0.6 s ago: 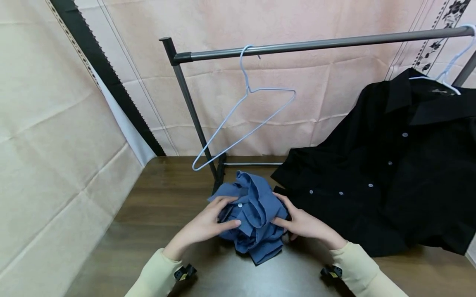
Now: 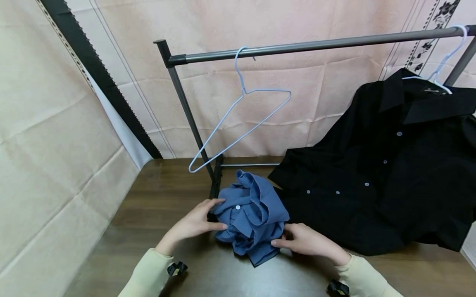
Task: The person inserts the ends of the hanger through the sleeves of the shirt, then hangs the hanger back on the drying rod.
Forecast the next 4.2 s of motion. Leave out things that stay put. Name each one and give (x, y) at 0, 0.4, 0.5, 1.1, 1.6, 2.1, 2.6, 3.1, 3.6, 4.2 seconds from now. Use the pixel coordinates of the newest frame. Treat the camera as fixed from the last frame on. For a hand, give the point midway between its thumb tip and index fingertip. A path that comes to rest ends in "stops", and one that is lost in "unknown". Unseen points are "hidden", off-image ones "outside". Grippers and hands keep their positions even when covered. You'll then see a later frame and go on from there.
blue button-up shirt: (251, 217) (257, 220) (257, 220) (257, 208) (259, 214) (256, 217) (254, 218) (234, 194) (248, 204) (251, 208)
left hand: (224, 211) (234, 221) (232, 222) (216, 195) (225, 203) (245, 216) (221, 199) (175, 174) (182, 185) (228, 212)
right hand: (277, 243) (269, 227) (268, 229) (287, 213) (291, 220) (271, 238) (286, 222) (356, 172) (363, 178) (295, 210)

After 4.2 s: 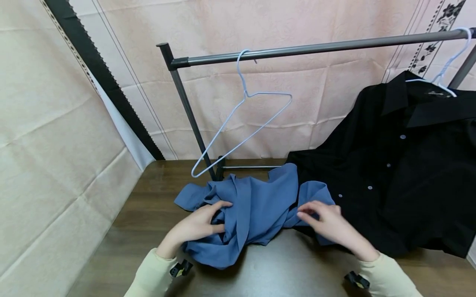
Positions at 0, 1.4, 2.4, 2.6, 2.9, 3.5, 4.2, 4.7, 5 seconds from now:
blue button-up shirt: (253, 210) (256, 221) (274, 231) (273, 231) (275, 228) (300, 201) (267, 224) (265, 230) (276, 230)
left hand: (229, 215) (219, 202) (258, 206) (258, 209) (242, 194) (235, 174) (211, 208) (223, 216) (243, 204)
right hand: (297, 213) (304, 210) (305, 244) (302, 243) (307, 216) (349, 132) (274, 172) (261, 197) (287, 183)

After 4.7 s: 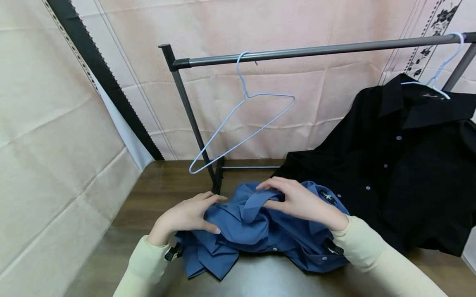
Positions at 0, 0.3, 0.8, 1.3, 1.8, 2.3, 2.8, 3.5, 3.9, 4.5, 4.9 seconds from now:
blue button-up shirt: (264, 229) (275, 228) (275, 228) (279, 231) (276, 233) (285, 216) (301, 183) (287, 179) (281, 213) (276, 228) (276, 228)
left hand: (223, 215) (242, 203) (279, 200) (273, 225) (268, 227) (273, 185) (284, 136) (250, 123) (241, 178) (222, 207) (223, 196)
right hand: (260, 197) (286, 182) (330, 183) (328, 218) (320, 223) (348, 183) (403, 122) (383, 107) (328, 165) (298, 205) (293, 204)

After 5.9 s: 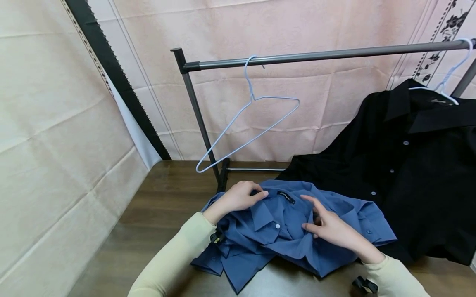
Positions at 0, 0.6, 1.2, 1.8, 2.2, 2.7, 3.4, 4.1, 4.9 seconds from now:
blue button-up shirt: (281, 229) (279, 226) (280, 225) (281, 222) (279, 220) (276, 220) (277, 219) (277, 220) (270, 220)
left hand: (264, 194) (253, 183) (243, 184) (238, 184) (237, 181) (232, 180) (230, 179) (244, 184) (239, 179)
right hand: (299, 209) (303, 200) (308, 193) (309, 186) (308, 182) (304, 181) (307, 181) (298, 185) (281, 192)

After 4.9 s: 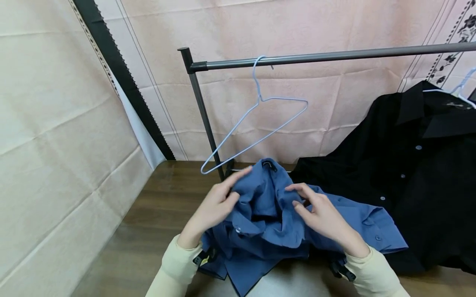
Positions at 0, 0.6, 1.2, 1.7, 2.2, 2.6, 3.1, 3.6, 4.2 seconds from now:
blue button-up shirt: (277, 224) (274, 224) (270, 225) stops
light blue wire hanger: (259, 119) (259, 119) (259, 119) (256, 120) (255, 116) (263, 125) (277, 142) (282, 147) (301, 144)
left hand: (245, 182) (241, 177) (241, 180) (241, 182) (237, 182) (231, 177) (230, 180) stops
right hand: (288, 196) (295, 153) (262, 111) (244, 107) (246, 94) (251, 104) (264, 129) (280, 140) (307, 136)

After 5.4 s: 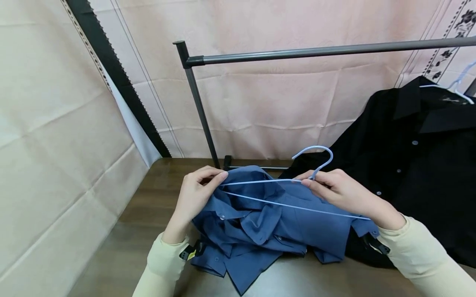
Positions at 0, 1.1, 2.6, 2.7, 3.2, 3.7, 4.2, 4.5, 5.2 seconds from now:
blue button-up shirt: (268, 223) (262, 203) (273, 212) (271, 214) (272, 219) (267, 223) (264, 221) (260, 219) (257, 221)
light blue wire hanger: (301, 191) (296, 184) hidden (314, 185) (302, 188) (292, 192) (285, 198) (275, 189) (269, 190)
left hand: (226, 174) (291, 187) (248, 154) (254, 161) (281, 180) (280, 191) (268, 189) (258, 180) (248, 179)

